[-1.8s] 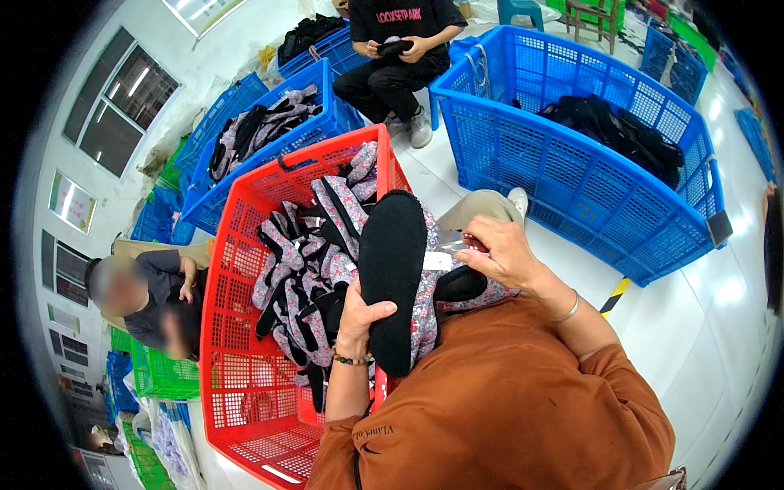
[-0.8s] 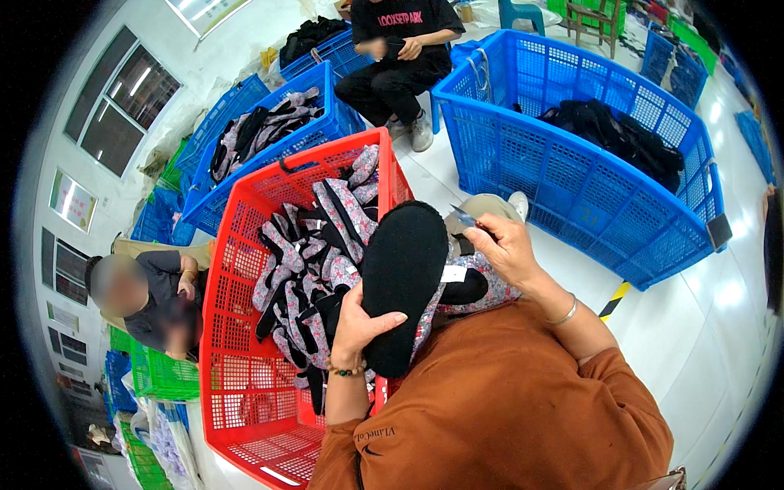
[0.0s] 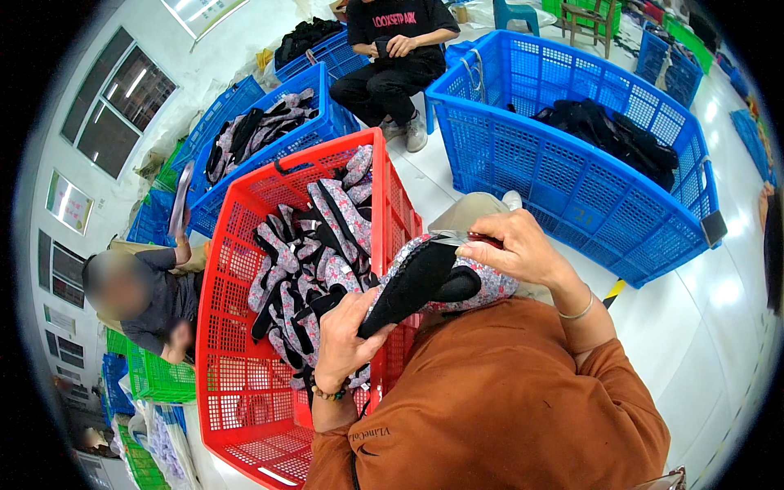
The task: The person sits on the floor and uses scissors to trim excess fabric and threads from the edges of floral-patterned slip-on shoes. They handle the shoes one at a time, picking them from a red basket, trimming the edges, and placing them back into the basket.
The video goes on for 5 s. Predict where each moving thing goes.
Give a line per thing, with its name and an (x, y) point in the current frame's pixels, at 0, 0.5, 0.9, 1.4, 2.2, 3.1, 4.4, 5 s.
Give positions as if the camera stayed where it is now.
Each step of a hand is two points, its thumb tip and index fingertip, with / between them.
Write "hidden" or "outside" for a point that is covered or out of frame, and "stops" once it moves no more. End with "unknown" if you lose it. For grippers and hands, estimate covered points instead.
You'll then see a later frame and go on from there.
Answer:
floral slip-on shoe with black sole: (409, 282) (409, 267) (411, 275) (410, 257) (399, 245) (411, 267) (420, 289) (421, 293)
small red-handled thread scissors: (466, 239) (469, 229) (423, 263) (420, 255) (418, 293) hidden (480, 284) (469, 290)
left hand: (391, 323)/(379, 291) (396, 316)/(386, 278) (406, 312)/(396, 268) (404, 306)/(387, 267) (383, 228)/(389, 220) (399, 293)/(393, 262) (410, 300)/(420, 295) (423, 310)/(434, 298)
right hand: (463, 253)/(478, 247) (454, 249)/(472, 231) (421, 275)/(421, 241) (422, 273)/(445, 255) (432, 292)/(402, 265) (424, 273)/(437, 234) (478, 302)/(486, 272) (477, 306)/(485, 277)

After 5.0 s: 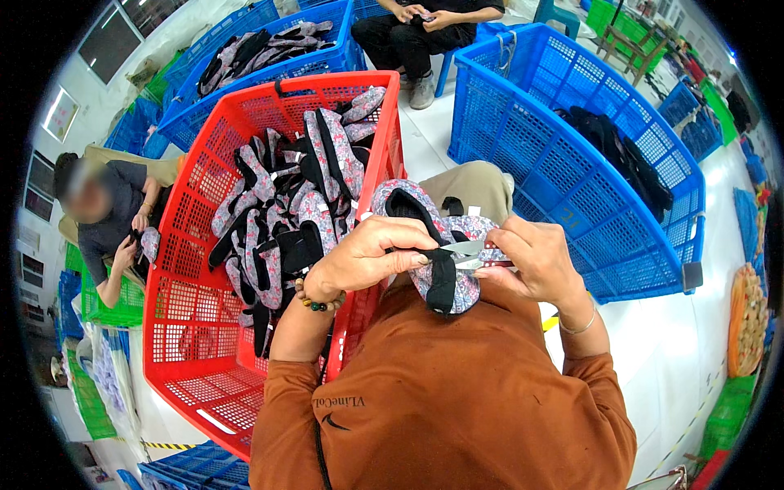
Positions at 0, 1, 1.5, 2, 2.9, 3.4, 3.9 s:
small red-handled thread scissors: (474, 255) (471, 264) (479, 290) (473, 266) (497, 243) (481, 244) (469, 270)
left hand: (425, 265)/(437, 255) (438, 267)/(451, 260) (438, 267)/(450, 261) (438, 268)/(447, 263) (434, 275)/(445, 265) (421, 278)/(424, 273) (406, 274)/(418, 267)
right hand: (479, 274)/(495, 246) (487, 272)/(505, 254) (489, 299)/(513, 283) (484, 282)/(502, 256) (490, 266)/(500, 244) (471, 280)/(472, 277) (473, 284)/(481, 266)

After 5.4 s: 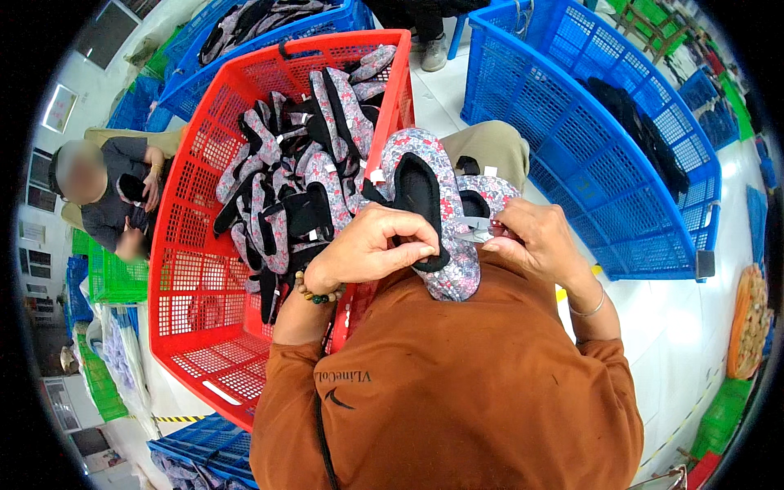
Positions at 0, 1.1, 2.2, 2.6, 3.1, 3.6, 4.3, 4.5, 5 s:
floral slip-on shoe with black sole: (428, 214) (430, 214) (475, 209) (474, 185) (422, 222) (412, 235) (403, 241) (409, 242) (412, 249)
small red-handled thread scissors: (481, 229) (462, 256) (538, 203) (520, 146) (505, 150) (494, 186) (494, 194) (485, 194) (481, 197)
left hand: (427, 249)/(428, 249) (434, 272)/(441, 255) (485, 216)/(492, 198) (470, 175)/(482, 152) (461, 166)/(488, 155) (443, 185)/(461, 174) (450, 181)/(460, 175) (455, 201)/(458, 201) (454, 205)/(457, 205)
right hand: (484, 247)/(504, 232) (469, 268)/(491, 239) (520, 258)/(518, 179) (505, 163)/(498, 141) (494, 170)/(491, 151) (486, 200)/(479, 177) (475, 199)/(479, 185) (474, 213)/(475, 209) (473, 205)/(479, 190)

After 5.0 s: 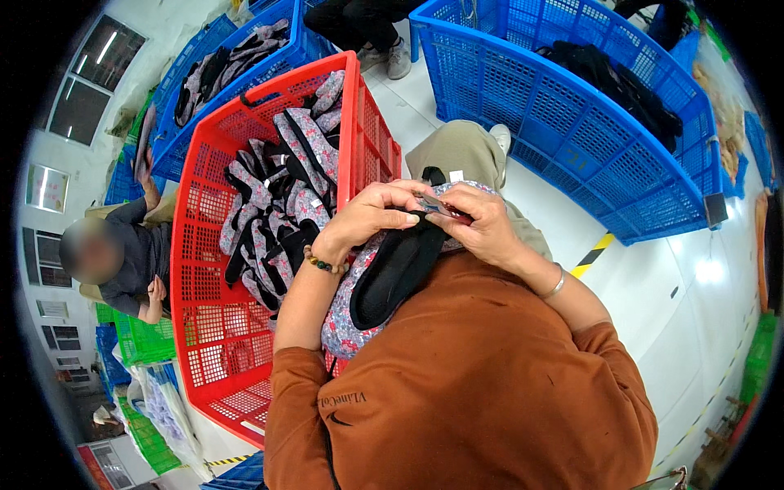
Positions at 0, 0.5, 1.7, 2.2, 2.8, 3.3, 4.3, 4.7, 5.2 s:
floral slip-on shoe with black sole: (385, 277) (382, 283) (382, 280) (382, 280) (382, 281) (382, 281) (370, 278) stops
small red-handled thread scissors: (442, 209) (430, 251) (454, 222) (451, 221) (473, 198) (446, 218) (446, 209) (446, 187) (433, 198)
left hand: (416, 225)/(421, 222) (423, 227)/(428, 224) (414, 228)/(422, 222) (414, 227)/(422, 223) (413, 229)/(419, 224) (415, 227)/(419, 221) (383, 227)/(395, 219) (389, 235)/(395, 225) (378, 232)/(387, 225)
right hand: (436, 220)/(438, 204) (434, 270)/(455, 246) (454, 237)/(480, 228) (451, 233)/(477, 227) (463, 206)/(492, 207) (444, 229)/(455, 226) (442, 224)/(456, 219) (430, 198)/(441, 192) (420, 211)/(422, 196)

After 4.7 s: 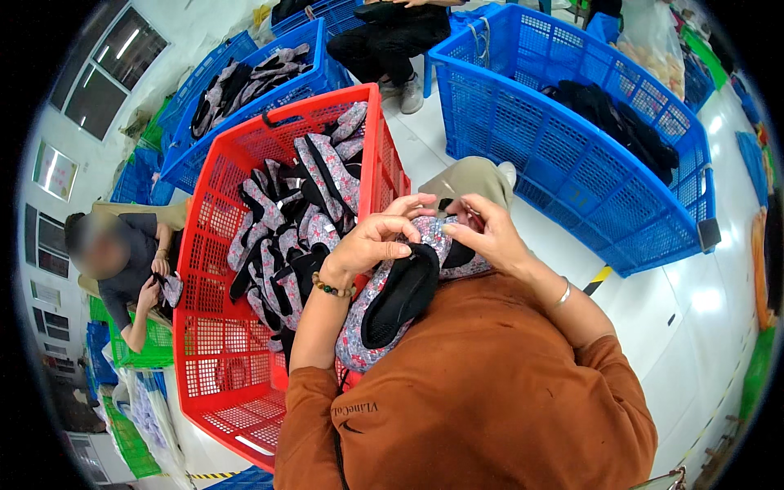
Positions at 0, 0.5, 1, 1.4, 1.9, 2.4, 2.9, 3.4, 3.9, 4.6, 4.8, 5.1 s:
floral slip-on shoe with black sole: (392, 294) (391, 292) (388, 242) (399, 234) (395, 220) (315, 184) (376, 238) (387, 244) (419, 247) (430, 245) (432, 255) (438, 252)
small red-handled thread scissors: (463, 217) (453, 226) (437, 253) (446, 216) (452, 203) (482, 180) (505, 161) (470, 186) (485, 183) (480, 232) (510, 194) (501, 165)
left hand: (413, 257)/(417, 249) (403, 254)/(410, 249) (347, 172)/(350, 168) (370, 183)/(375, 176) (400, 248)/(390, 218) (315, 229)/(312, 173) (367, 239)/(373, 205) (379, 245)/(383, 221) (420, 270)/(403, 234) (420, 285)/(409, 237) (430, 277)/(429, 244) (417, 302)/(429, 251)
right hand: (449, 227)/(458, 221) (441, 237)/(443, 224) (433, 270)/(422, 235) (421, 237)/(418, 207) (416, 242)/(424, 210) (452, 206)/(454, 185) (476, 180)/(478, 185) (453, 207)/(453, 209) (465, 199)/(470, 185) (464, 234)/(465, 211) (486, 204)/(492, 184) (490, 204)/(483, 185)

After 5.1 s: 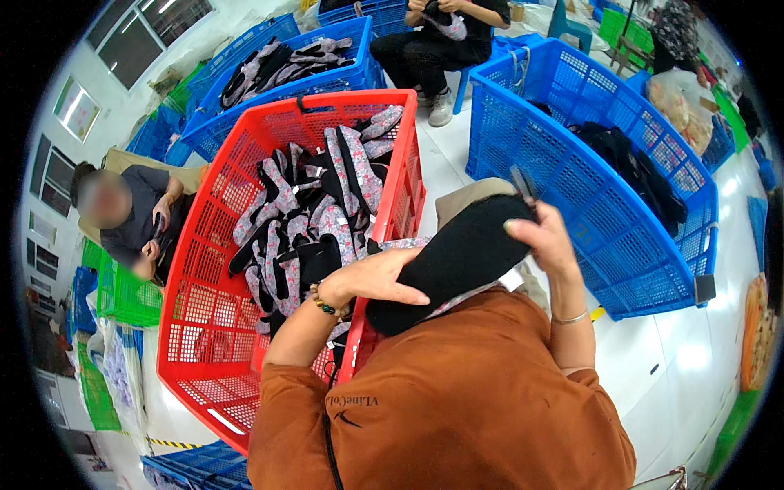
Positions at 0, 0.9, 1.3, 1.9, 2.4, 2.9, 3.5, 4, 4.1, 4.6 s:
floral slip-on shoe with black sole: (453, 261) (447, 263) (448, 262) (448, 258) (443, 264) (449, 261) (453, 260) (444, 271) stops
small red-handled thread scissors: (524, 190) (512, 233) (503, 224) (518, 182) (438, 237) (503, 214) (523, 218) (481, 248) (469, 241) hidden
left hand: (425, 304)/(444, 259) (400, 240)/(403, 233) (426, 286)/(423, 265) (442, 287)/(441, 282) (438, 290)/(440, 283) (434, 292)/(435, 289) (407, 271)/(404, 261) (431, 273)/(457, 233) (404, 303)/(439, 253) (440, 310)/(416, 271)
right hand: (509, 224)/(504, 206) (497, 235)/(502, 234) (496, 241)/(507, 231) (518, 193)/(525, 193) (457, 243)/(451, 234) (504, 222)/(505, 216) (513, 225)/(520, 219) (480, 258)/(483, 236) (474, 253)/(475, 233) (460, 243)/(465, 232)

